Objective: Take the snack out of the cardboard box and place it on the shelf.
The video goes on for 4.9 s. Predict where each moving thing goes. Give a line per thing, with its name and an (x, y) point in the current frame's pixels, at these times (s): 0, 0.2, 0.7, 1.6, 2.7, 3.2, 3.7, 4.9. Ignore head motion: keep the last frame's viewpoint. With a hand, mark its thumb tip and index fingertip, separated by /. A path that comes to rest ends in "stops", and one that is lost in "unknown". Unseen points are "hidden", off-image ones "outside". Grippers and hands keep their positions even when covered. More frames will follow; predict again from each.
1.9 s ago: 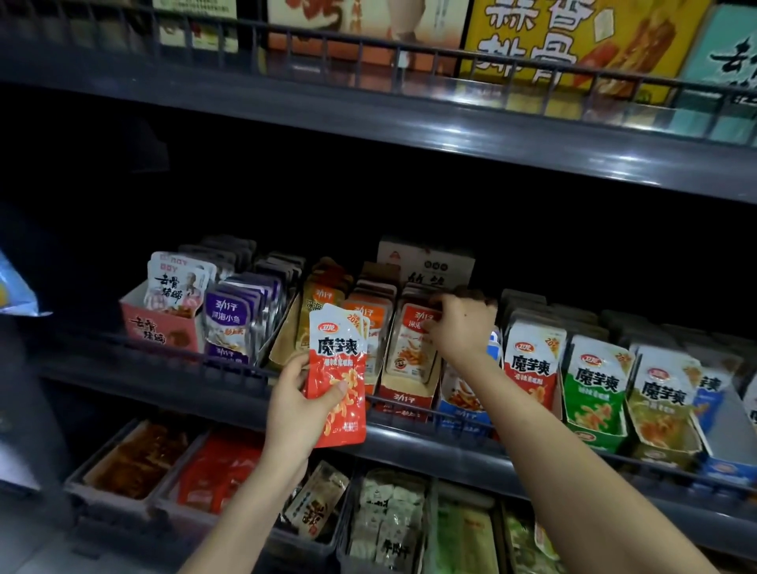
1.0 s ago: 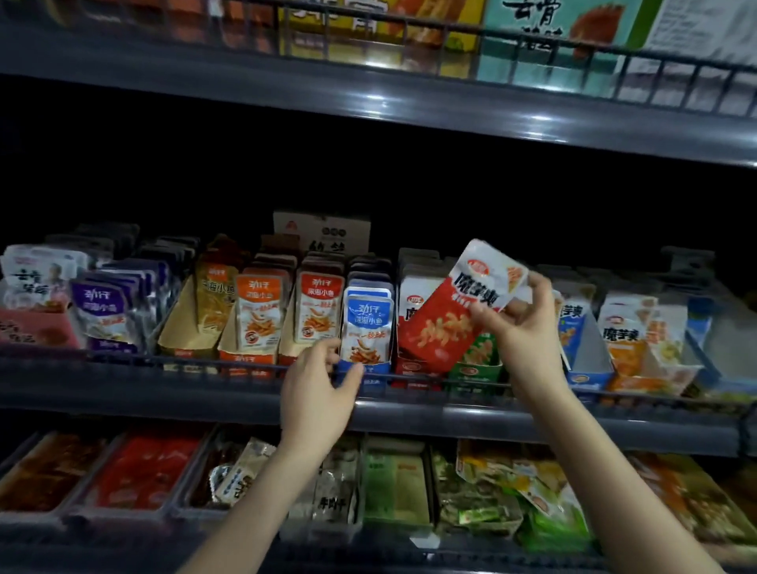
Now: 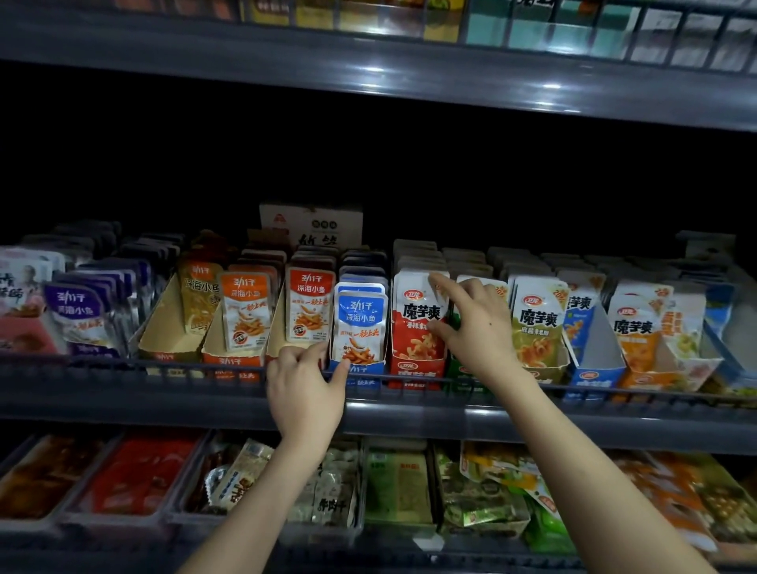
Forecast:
left hand: (342, 358)/(318, 341) (340, 360)/(315, 341) outside/(238, 573) outside outside outside outside outside
right hand: (429, 319)/(436, 274) (440, 331)/(457, 287) outside outside outside outside outside outside

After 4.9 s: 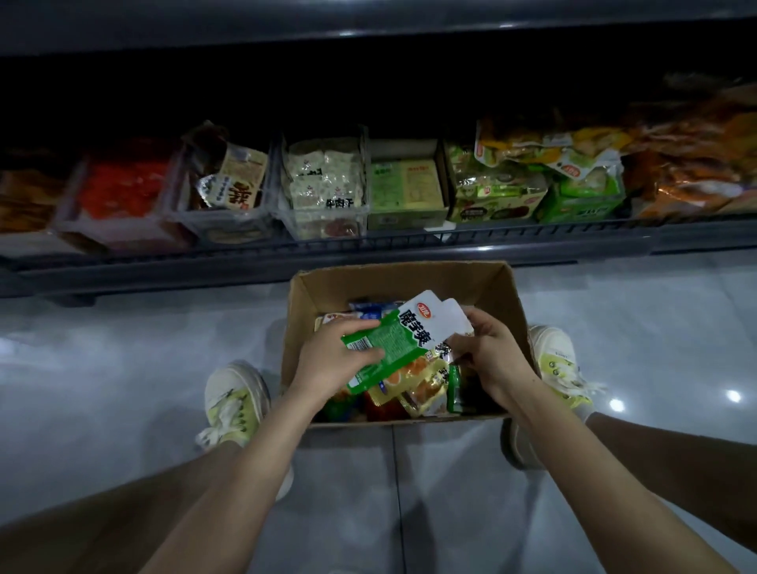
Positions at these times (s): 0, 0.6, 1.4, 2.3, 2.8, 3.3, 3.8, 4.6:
gold konjac snack packet: (414, 370) (402, 374) (374, 376) (433, 356) (430, 348) (396, 345) hidden hidden
green konjac snack packet: (395, 341) (372, 306) (356, 350) (421, 348) (410, 329) (362, 234) (403, 64) outside
green konjac snack packet: (337, 406) (337, 406) hidden (365, 369) (365, 331) (338, 232) outside outside
left hand: (383, 348)/(379, 316) (376, 310)/(370, 303) (388, 384)/(376, 347) (360, 374)/(345, 353) (374, 310)/(365, 294) (401, 237)/(390, 216) (435, 13)/(433, 14) outside
right hand: (442, 342)/(437, 314) (438, 323)/(427, 292) (393, 354)/(393, 335) (447, 350)/(449, 335) (445, 334)/(448, 312) (427, 250)/(427, 206) (501, 36)/outside outside

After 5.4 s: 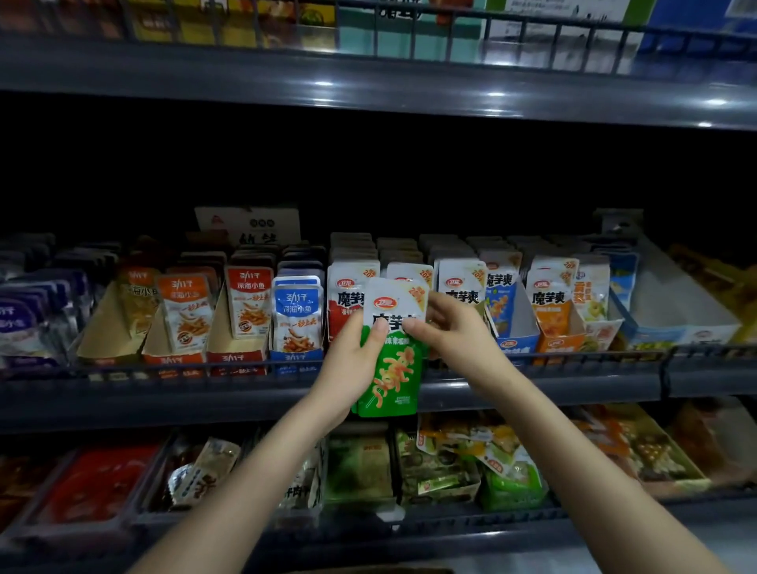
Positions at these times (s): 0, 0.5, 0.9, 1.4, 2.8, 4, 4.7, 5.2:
green konjac snack packet: (392, 348) (435, 272) (419, 276) (405, 286) (388, 363) stops
green konjac snack packet: (361, 396) (402, 290) (392, 292) (388, 297) hidden hidden hidden hidden
left hand: (385, 314)/(391, 305) (328, 326)/(314, 313) (330, 344)/(306, 330) (336, 341)/(319, 325) outside outside outside outside
right hand: (405, 322)/(404, 300) (451, 259)/(455, 249) (431, 254)/(437, 252) (420, 267)/(425, 264) outside outside outside outside

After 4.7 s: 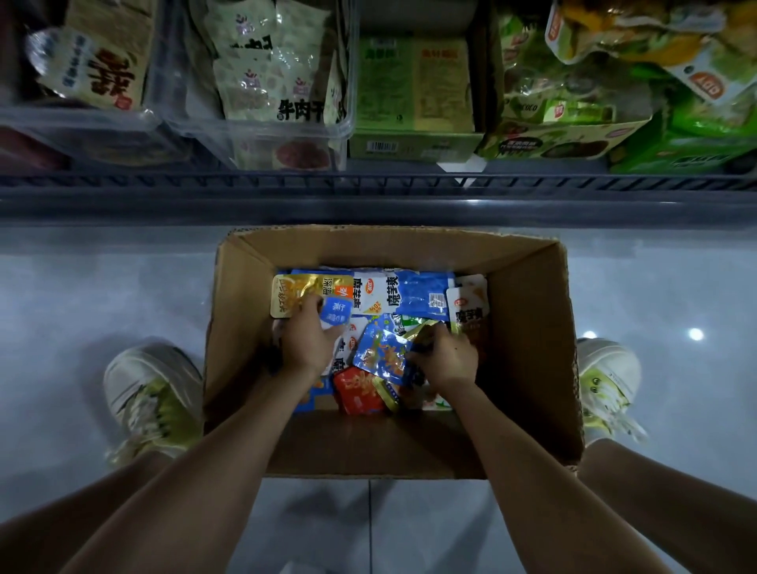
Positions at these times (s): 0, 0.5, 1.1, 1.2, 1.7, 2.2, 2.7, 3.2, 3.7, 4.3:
blue and white fish snack packet: (328, 318) (311, 319) (285, 391) (274, 397) (274, 437) (197, 334) (287, 292) (287, 295) (237, 349) (140, 422)
blue konjac snack packet: (393, 349) (392, 363) (364, 409) (364, 418) (307, 493) (254, 347) (327, 313) (332, 319) (310, 383) (190, 474)
blue konjac snack packet: (403, 293) (403, 293) (403, 293) (403, 293) (403, 293) (403, 293) (409, 292) (423, 295) (463, 366) (274, 518)
left hand: (343, 324)/(323, 303) (319, 307)/(312, 307) (321, 389)/(297, 357) (312, 399)/(286, 365) (315, 483)/(305, 428) (247, 324)/(221, 304) (323, 298)/(303, 284) (327, 299)/(304, 287) (304, 364)/(270, 335) (179, 420)/(223, 353)
right hand: (408, 350)/(427, 335) (404, 362)/(423, 360) (410, 398)/(445, 345) (402, 438)/(423, 377) (339, 476)/(345, 436) (391, 345)/(408, 326) (404, 305)/(423, 310) (433, 312)/(435, 307) (494, 379)/(492, 353) (420, 570)/outside

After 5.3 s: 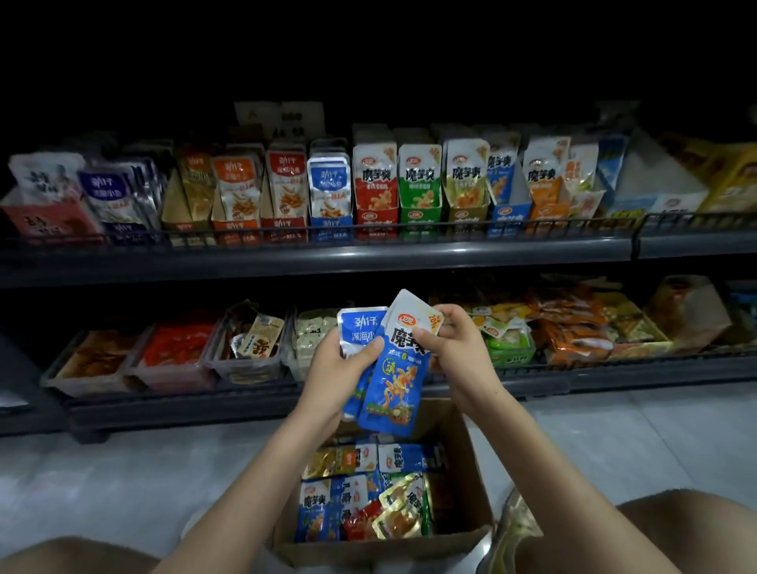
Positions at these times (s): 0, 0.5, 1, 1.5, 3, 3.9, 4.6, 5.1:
blue and white fish snack packet: (360, 348) (375, 278) (421, 213) (425, 197) (422, 211) (328, 184) (327, 195) (327, 195)
blue konjac snack packet: (363, 388) (407, 265) (489, 178) (506, 161) hidden hidden hidden hidden
blue konjac snack packet: (400, 362) (420, 273) (515, 184) (513, 159) (504, 170) stops
left hand: (380, 342)/(376, 332) (395, 260)/(390, 255) (431, 195)/(429, 187) (436, 181)/(432, 174) (432, 197)/(430, 186) (267, 236)/(237, 224) (273, 253)/(246, 231) (297, 457)/(284, 447)
right hand: (415, 327)/(424, 315) (443, 237)/(452, 235) (547, 152)/(562, 147) (533, 132)/(540, 123) (483, 164)/(485, 152) (342, 161)/(340, 149) (376, 214)/(378, 192) (406, 414)/(408, 401)

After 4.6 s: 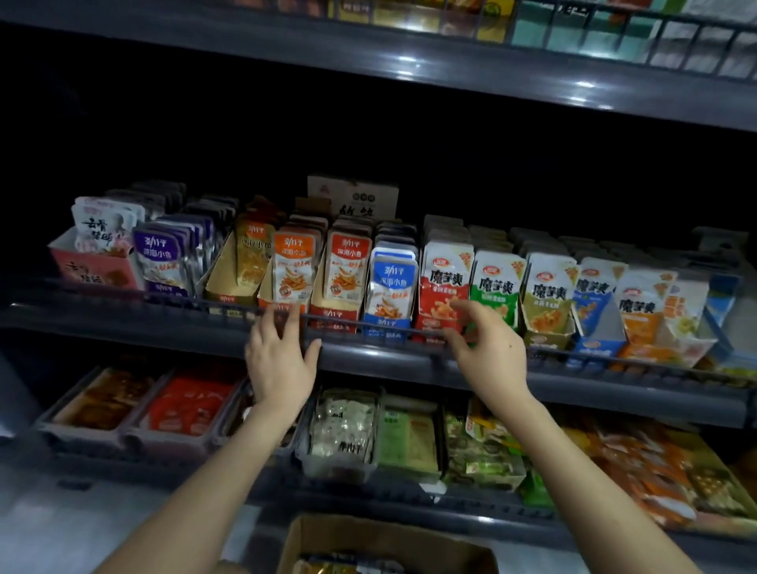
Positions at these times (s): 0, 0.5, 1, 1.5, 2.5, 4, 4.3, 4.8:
blue konjac snack packet: hidden outside outside outside outside outside (457, 546) (505, 446)
pair of gold konjac snack packets: hidden outside outside outside outside (345, 548) (344, 536) (365, 436)
left hand: (316, 341)/(291, 310) outside outside outside outside (355, 521)/(350, 505) (344, 494)/(337, 472) (356, 405)/(363, 400)
right hand: (445, 327)/(450, 301) outside/(442, 559) outside outside outside outside (475, 519)/(461, 513) (538, 409)/(544, 402)

